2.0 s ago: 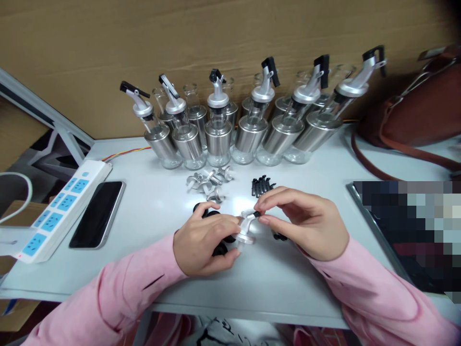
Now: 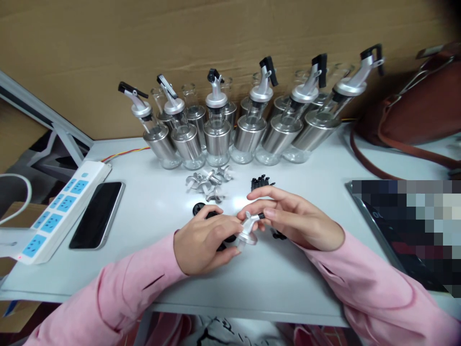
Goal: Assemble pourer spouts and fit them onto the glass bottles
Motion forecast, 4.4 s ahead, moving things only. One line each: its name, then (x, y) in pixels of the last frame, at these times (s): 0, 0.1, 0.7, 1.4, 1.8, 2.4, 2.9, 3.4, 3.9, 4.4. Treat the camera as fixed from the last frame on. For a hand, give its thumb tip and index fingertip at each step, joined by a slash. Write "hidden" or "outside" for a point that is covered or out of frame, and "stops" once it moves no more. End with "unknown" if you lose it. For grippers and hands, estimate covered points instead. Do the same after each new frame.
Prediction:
silver pourer spout body: (248, 230) (248, 230) (247, 232) (248, 229) (258, 200) (269, 218) (277, 226) (280, 223) (275, 216) (258, 211)
black ribbed rubber stopper: hidden hidden hidden hidden (229, 233) (236, 220) (241, 228) stops
left hand: (238, 244)/(246, 232) (237, 244)/(246, 232) (236, 246)/(246, 236) (238, 242)/(244, 231) (229, 242)/(240, 228) (227, 226)/(233, 223) (230, 232)/(234, 232) (232, 229)/(232, 233) (230, 230)/(229, 237) (231, 231)/(230, 239)
right hand: (264, 211)/(252, 200) (265, 213)/(251, 199) (263, 213)/(265, 201) (252, 220)/(242, 213) (271, 193)/(260, 192) (262, 202)/(254, 211) (266, 208)/(262, 217) (267, 201)/(264, 213) (274, 201)/(264, 207) (267, 201)/(263, 202)

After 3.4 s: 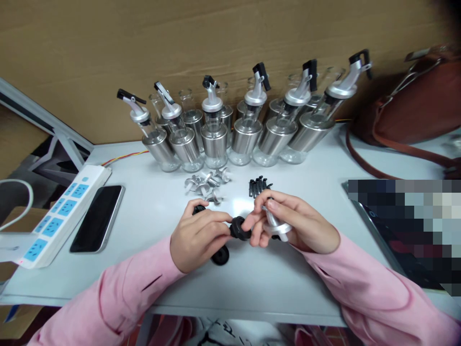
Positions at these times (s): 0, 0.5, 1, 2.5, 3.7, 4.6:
silver pourer spout body: (275, 223) (270, 217) (254, 212) (249, 222) (246, 232) (237, 218)
black ribbed rubber stopper: (240, 228) (239, 228) (240, 230) (239, 231) (239, 239) (235, 228)
left hand: (230, 231)/(229, 234) (228, 231)/(227, 238) (229, 232)/(228, 240) (229, 235)/(231, 236) (233, 241)/(242, 226) (232, 236)/(239, 214)
right hand: (263, 202)/(260, 214) (269, 202)/(260, 208) (262, 202)/(259, 203) (256, 212)/(251, 214) (250, 221)/(247, 227) (241, 236)/(236, 219)

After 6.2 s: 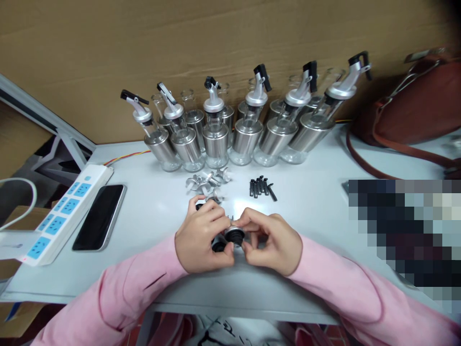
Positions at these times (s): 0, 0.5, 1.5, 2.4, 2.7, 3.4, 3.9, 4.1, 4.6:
silver pourer spout body: (233, 228) (233, 215) (236, 224) (238, 223) (241, 227) stops
small black spout tip: hidden (224, 203) (230, 207) (238, 207) (240, 210) (243, 210) (243, 208) stops
black spout lever: (272, 192) (272, 192) (272, 192) (276, 197) (265, 203) (251, 205) stops
left hand: (228, 242)/(227, 237) (230, 232)/(230, 222) (240, 239)/(238, 228) (230, 235)/(238, 228) (234, 237)/(242, 233) (241, 241)/(246, 229) (241, 240)/(246, 229) (240, 237)/(244, 227) (239, 237)/(244, 225)
right hand: (245, 247)/(237, 233) (236, 237)/(243, 225) (266, 196)/(266, 200) (285, 201)/(285, 203) (263, 209)/(270, 209) (254, 213)/(257, 203) (252, 221)/(258, 207) (252, 222)/(258, 207) (249, 226)/(252, 205)

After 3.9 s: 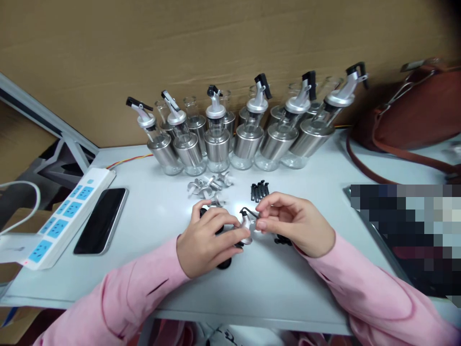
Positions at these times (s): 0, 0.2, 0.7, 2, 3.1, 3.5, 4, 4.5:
black spout lever: (250, 212) (250, 210) (252, 213) (251, 217) (267, 250) (267, 250) (255, 242) (253, 242)
left hand: (242, 246)/(247, 235) (241, 243)/(246, 233) (240, 242)/(245, 231) (247, 256)/(244, 237) (246, 257)/(242, 233) (245, 250)/(245, 232) (244, 244)/(244, 232) (244, 248)/(245, 233)
right hand: (254, 227)/(259, 212) (253, 228)/(259, 212) (251, 232)/(254, 210) (261, 231)/(246, 209) (251, 223)/(247, 213) (270, 241)/(259, 242) (262, 240)/(255, 240) (260, 236)/(257, 239)

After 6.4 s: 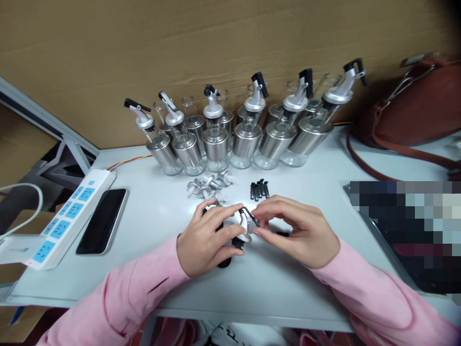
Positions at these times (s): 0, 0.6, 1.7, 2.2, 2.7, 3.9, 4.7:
silver pourer spout body: (243, 228) (244, 231) (243, 236) (243, 237) (240, 240) (260, 237) (330, 225)
black ribbed rubber stopper: (238, 243) (237, 246) (235, 249) (233, 248) (230, 251) hidden hidden
black spout lever: (251, 215) (251, 219) (251, 224) (252, 225) (249, 228) (274, 232) (336, 210)
left hand: (245, 252)/(243, 233) (245, 257)/(243, 235) (237, 253)/(245, 244) (233, 250)/(246, 241) (236, 251)/(241, 246) (235, 246)/(244, 231) (92, 100)/(141, 115)
right hand: (256, 227)/(253, 219) (255, 227)/(246, 209) (253, 238)/(246, 210) (253, 239)/(246, 214) (248, 247)/(252, 223) (277, 230)/(261, 233) (320, 194)/(326, 216)

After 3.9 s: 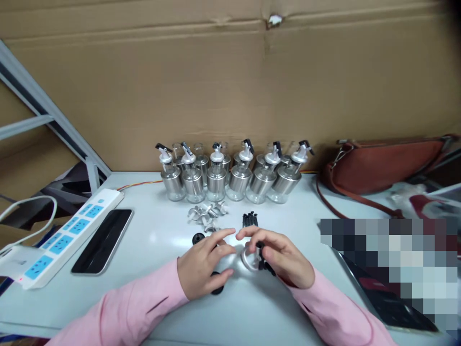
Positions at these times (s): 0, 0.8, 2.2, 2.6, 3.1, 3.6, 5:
silver pourer spout body: (250, 256) (301, 251) (290, 232) (290, 182) (268, 185) (258, 184) (256, 200)
black ribbed rubber stopper: hidden hidden (289, 241) (280, 224) (267, 198) (256, 197) (254, 214)
black spout lever: (260, 252) (302, 237) (295, 224) (296, 176) (272, 172) (264, 174) (261, 188)
glass bottle with steel sleeve: (178, 165) hidden (186, 195) (251, 257) (243, 250) (237, 246) (243, 249)
left hand: (230, 269)/(238, 254) (136, 141)/(164, 152) (190, 189)/(194, 179) (268, 237)/(245, 221) (260, 222)/(240, 193) (256, 216)/(239, 188) (260, 223)/(252, 198)
right hand: (262, 249)/(251, 254) (292, 225)/(298, 243) (292, 215)/(290, 215) (284, 185)/(289, 165) (261, 182)/(267, 167) (256, 181)/(250, 168) (252, 205)/(246, 186)

